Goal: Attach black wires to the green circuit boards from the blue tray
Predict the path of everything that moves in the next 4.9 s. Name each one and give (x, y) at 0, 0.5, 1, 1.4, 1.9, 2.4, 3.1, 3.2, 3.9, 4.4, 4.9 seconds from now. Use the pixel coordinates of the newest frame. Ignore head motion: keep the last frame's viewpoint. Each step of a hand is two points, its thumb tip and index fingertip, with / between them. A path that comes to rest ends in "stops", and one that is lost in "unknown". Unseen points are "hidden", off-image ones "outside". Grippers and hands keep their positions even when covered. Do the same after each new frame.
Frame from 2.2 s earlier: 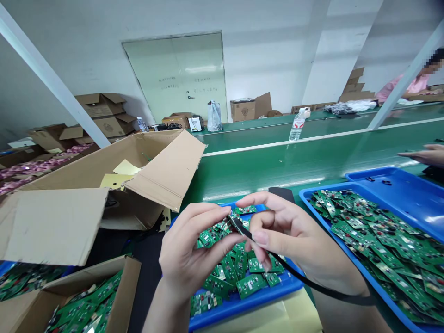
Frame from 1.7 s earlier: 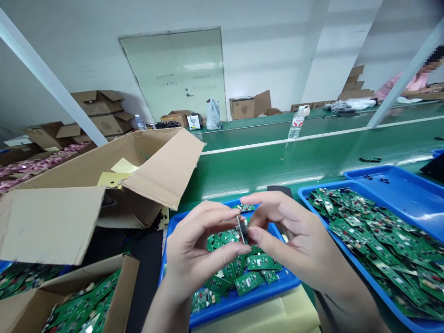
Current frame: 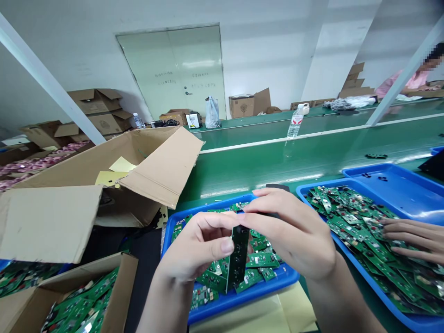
green circuit board: (238, 255) (216, 242) (226, 244) (243, 233) (231, 219) (232, 224) (239, 228) (239, 228) (224, 219) (236, 219) (234, 217)
thin flat black strip: (242, 228) (262, 202) (241, 194) (256, 191) (246, 204) (281, 285) (273, 279) (277, 277) (281, 265) (291, 278) (274, 280)
left hand: (239, 248)/(248, 238) (209, 224)/(229, 213) (225, 245)/(231, 216) (245, 251)/(248, 224) (230, 232)/(229, 207) (225, 229)/(232, 216) (224, 232)/(243, 219) (223, 233)/(245, 219) (225, 229)/(219, 207) (235, 228)/(233, 201) (228, 222)/(233, 208)
right hand: (261, 226)/(233, 225) (286, 212)/(300, 175) (275, 221)/(265, 216) (255, 228)/(258, 234) (250, 245)/(243, 251) (237, 230)/(233, 220) (239, 227)/(240, 229) (240, 227)/(241, 231) (235, 233)/(228, 215) (243, 218)/(239, 216) (244, 217)/(233, 221)

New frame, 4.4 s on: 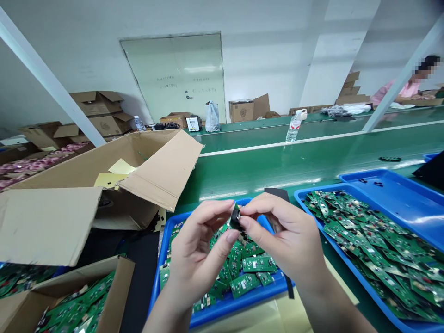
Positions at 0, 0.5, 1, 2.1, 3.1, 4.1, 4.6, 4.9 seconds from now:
green circuit board: (234, 222) (232, 220) (221, 218) (226, 217) hidden hidden hidden hidden
green circuit board: hidden hidden hidden hidden hidden (242, 257) (226, 253) (233, 263)
thin flat black strip: (287, 280) (271, 282) hidden (252, 214) hidden hidden (254, 271) (256, 290)
left hand: (233, 231)/(232, 204) (227, 225)/(232, 211) (212, 216)/(217, 207) (215, 200)/(212, 195) (236, 262)/(235, 256) (248, 271)/(242, 249) (239, 253)/(234, 251) (250, 259)/(244, 261)
right hand: (242, 221)/(238, 219) (243, 220)/(232, 225) (263, 198)/(257, 206) (235, 229)/(243, 212) unknown

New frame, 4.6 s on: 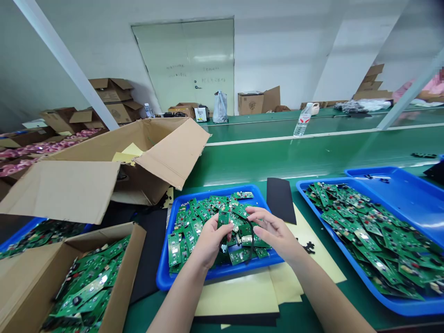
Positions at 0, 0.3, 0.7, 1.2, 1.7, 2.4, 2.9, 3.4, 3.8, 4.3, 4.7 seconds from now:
green circuit board: (226, 225) (232, 233) (233, 235) (233, 233) (238, 239) (241, 243) (242, 244) (243, 242) (247, 238) (246, 236) (243, 232)
thin flat black strip: (250, 240) (250, 254) (244, 261) (260, 253) (258, 236) (256, 237) (257, 237) (257, 235) (259, 232) (250, 231) (249, 228)
left hand: (237, 225)/(234, 224) (247, 230)/(242, 233) (247, 230)/(238, 236) (246, 226)/(243, 234) (244, 226)/(248, 237) (247, 233)/(248, 240) (249, 233)/(249, 241) (248, 227)/(246, 243) (248, 230)/(246, 246) (248, 230)/(248, 247) (243, 227)/(242, 244)
right hand: (253, 229)/(248, 223) (251, 233)/(244, 229) (253, 227)/(245, 221) (250, 231)/(249, 238) (254, 233)/(251, 240) (252, 236)/(252, 245) (253, 234)/(253, 242) (254, 231)/(252, 236) (255, 228)/(254, 234) (257, 226)/(247, 225) (256, 229)/(252, 225)

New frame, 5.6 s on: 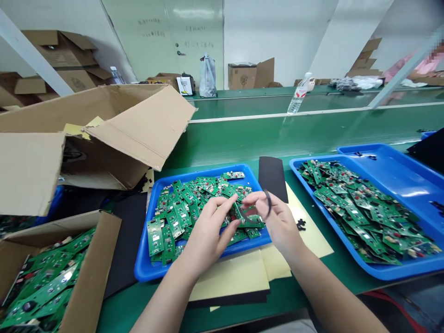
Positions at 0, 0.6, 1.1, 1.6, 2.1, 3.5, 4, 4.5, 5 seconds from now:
green circuit board: (238, 212) (237, 215) (244, 221) (245, 224) (244, 230) (245, 219) (245, 218) (242, 226) (248, 230)
thin flat black strip: (268, 202) (266, 237) (267, 244) (251, 217) (250, 213) (270, 239) (270, 250) (251, 222) (250, 220)
left hand: (237, 221)/(242, 196) (237, 220)/(236, 208) (246, 234)/(245, 215) (245, 237)/(248, 223) (247, 238)/(249, 231) (239, 224)/(245, 212) (243, 230)/(251, 207) (246, 233)/(255, 220) (239, 221)/(243, 210)
right hand: (256, 202)/(247, 202) (245, 222)/(243, 216) (251, 217)/(246, 213) (255, 213)/(248, 215) (260, 218)/(244, 221) (249, 228)/(235, 205) (250, 228)/(242, 196) (248, 230)/(234, 203) (255, 213)/(248, 203)

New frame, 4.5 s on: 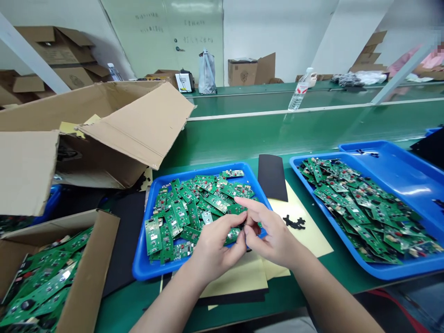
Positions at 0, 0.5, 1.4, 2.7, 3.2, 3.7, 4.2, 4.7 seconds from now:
green circuit board: (239, 227) (245, 231) (234, 220) hidden hidden hidden hidden hidden
green circuit board: hidden hidden hidden hidden hidden (230, 207) (227, 217) (216, 218)
thin flat black strip: (248, 222) (247, 220) (245, 216) hidden hidden hidden hidden (228, 206)
left hand: (243, 233)/(252, 220) (236, 221)/(240, 209) (227, 210)/(232, 209) (230, 220)/(232, 216) (234, 231)/(239, 221) (225, 214)/(223, 205) (235, 220)/(235, 217) (233, 213)/(225, 216)
right hand: (245, 230)/(231, 202) (253, 213)/(246, 202) (239, 223)/(244, 228) (281, 199)/(271, 193) (249, 194)/(246, 196) (241, 196)/(240, 203) (234, 207)/(234, 210) (243, 207)/(229, 204)

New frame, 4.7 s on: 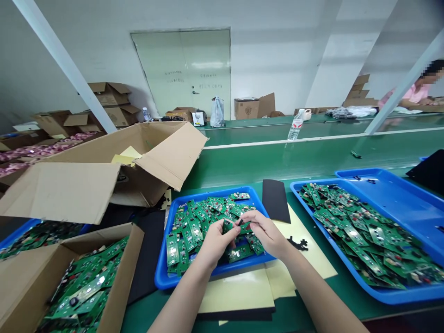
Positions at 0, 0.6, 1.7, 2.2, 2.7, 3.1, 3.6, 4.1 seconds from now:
green circuit board: (230, 231) (227, 229) (234, 240) (235, 238) (239, 236) (242, 236) (238, 230) (237, 235)
left hand: (243, 227)/(237, 231) (239, 222)/(235, 227) (239, 228)/(248, 226) (240, 224)/(246, 229) (243, 226)/(243, 244) (245, 230)/(244, 246) (241, 225)/(241, 239) (242, 225)/(244, 238)
right hand: (251, 223)/(240, 220) (242, 223)/(236, 223) (246, 233)/(249, 244) (247, 232)/(254, 243) (250, 221)/(250, 227) (248, 223)/(240, 223) (249, 221)/(245, 219) (245, 225)/(241, 218)

